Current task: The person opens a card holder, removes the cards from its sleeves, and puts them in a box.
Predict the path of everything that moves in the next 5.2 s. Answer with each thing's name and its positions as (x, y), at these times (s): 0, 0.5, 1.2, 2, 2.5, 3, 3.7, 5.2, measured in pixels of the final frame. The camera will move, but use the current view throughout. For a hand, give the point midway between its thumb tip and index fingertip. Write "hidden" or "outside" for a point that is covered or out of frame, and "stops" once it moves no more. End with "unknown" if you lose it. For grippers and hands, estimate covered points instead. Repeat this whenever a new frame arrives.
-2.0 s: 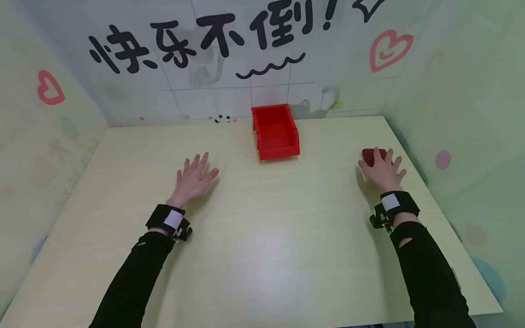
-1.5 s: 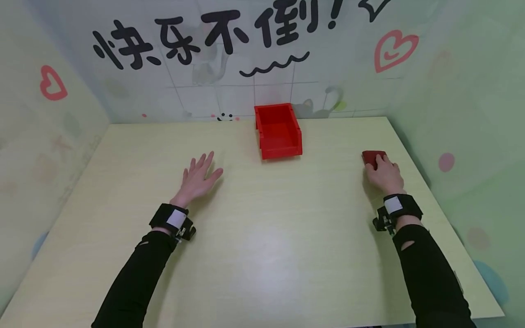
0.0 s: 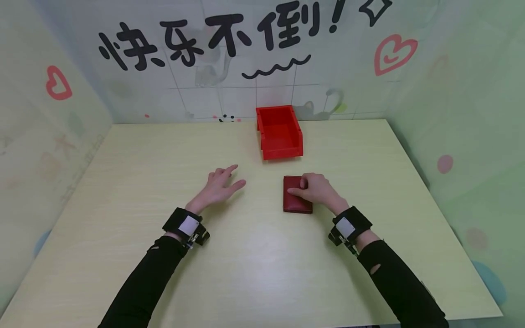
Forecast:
dark red card holder: (298, 194) (270, 198) (268, 198) (268, 198) (268, 198) (268, 198) (269, 202) (263, 204)
left hand: (238, 173) (255, 183) (258, 188) (258, 188) (260, 187) (261, 187) (262, 183) (246, 186)
right hand: (292, 190) (266, 193) (269, 196) (286, 194) (293, 195) (289, 196) (282, 202) (282, 203)

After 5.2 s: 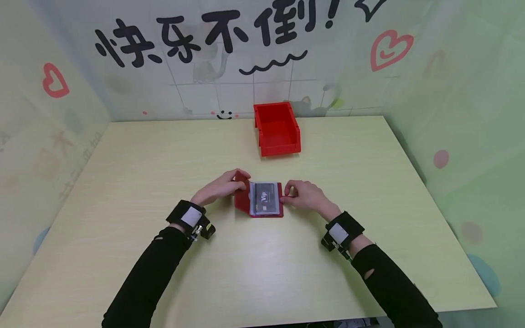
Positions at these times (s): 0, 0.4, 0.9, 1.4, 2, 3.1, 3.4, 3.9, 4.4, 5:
black VIP card: (265, 198) (265, 198) (265, 198) (265, 198) (264, 197) (259, 197) (253, 196) (246, 192) (243, 187) (250, 167)
left hand: (245, 181) (241, 181) (242, 185) (246, 190) (251, 190) (246, 191) (242, 190) (238, 187) (237, 181) (242, 165)

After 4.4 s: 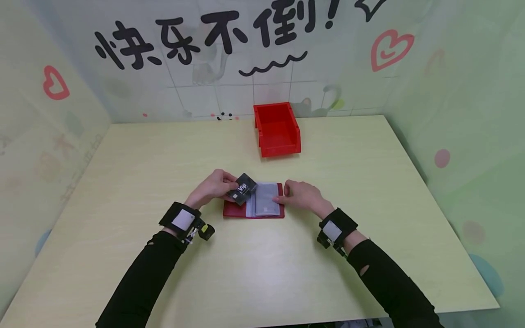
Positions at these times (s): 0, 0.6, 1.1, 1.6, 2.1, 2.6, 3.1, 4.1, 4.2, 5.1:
black VIP card: (243, 189) (250, 169) (261, 162) (272, 155) (280, 134) (275, 136) (274, 139) (277, 138) (277, 138) (272, 141)
left hand: (237, 183) (242, 166) (254, 164) (261, 170) (261, 195) stops
right hand: (277, 198) (277, 197) (276, 192) (275, 165) (280, 137) (274, 135) (274, 140) (279, 144) (279, 144) (274, 146)

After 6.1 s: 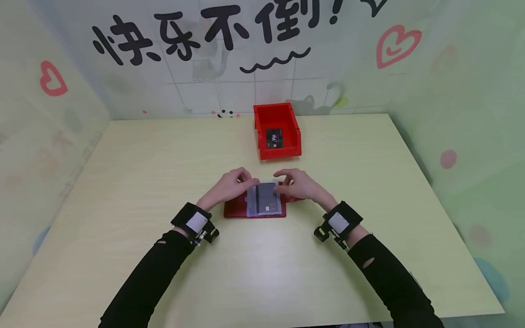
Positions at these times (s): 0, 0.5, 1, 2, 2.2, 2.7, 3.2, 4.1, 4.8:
black card: (267, 198) (267, 198) (267, 198) (268, 198) (268, 198) (266, 198) (263, 197) (257, 198) (247, 194)
left hand: (251, 181) (250, 189) (255, 191) (253, 192) (253, 191) (253, 191) (249, 190) (248, 190) (244, 185)

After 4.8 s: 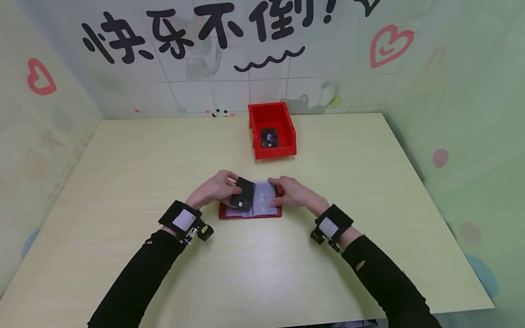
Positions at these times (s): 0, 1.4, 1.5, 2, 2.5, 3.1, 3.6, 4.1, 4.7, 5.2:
black card: (242, 194) (272, 134) (274, 133) (275, 130) (268, 134) (265, 135) (263, 138) (264, 137) (261, 143) (261, 143)
left hand: (239, 184) (271, 138) (272, 136) (276, 141) (268, 145) (270, 147) (268, 146) (269, 143) (255, 179) (259, 179)

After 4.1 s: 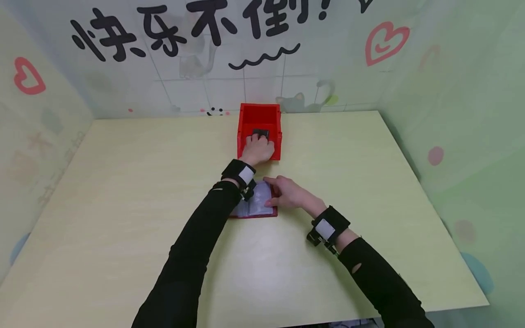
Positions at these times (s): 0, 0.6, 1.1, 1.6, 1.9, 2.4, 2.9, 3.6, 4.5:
left hand: (265, 142) (251, 179) (255, 178) (240, 176) (250, 179) (244, 179) (231, 186) (246, 190) (246, 194)
right hand: (260, 191) (261, 191) (257, 195) (257, 193) (253, 201) (256, 194) (258, 193) (259, 194) (262, 194)

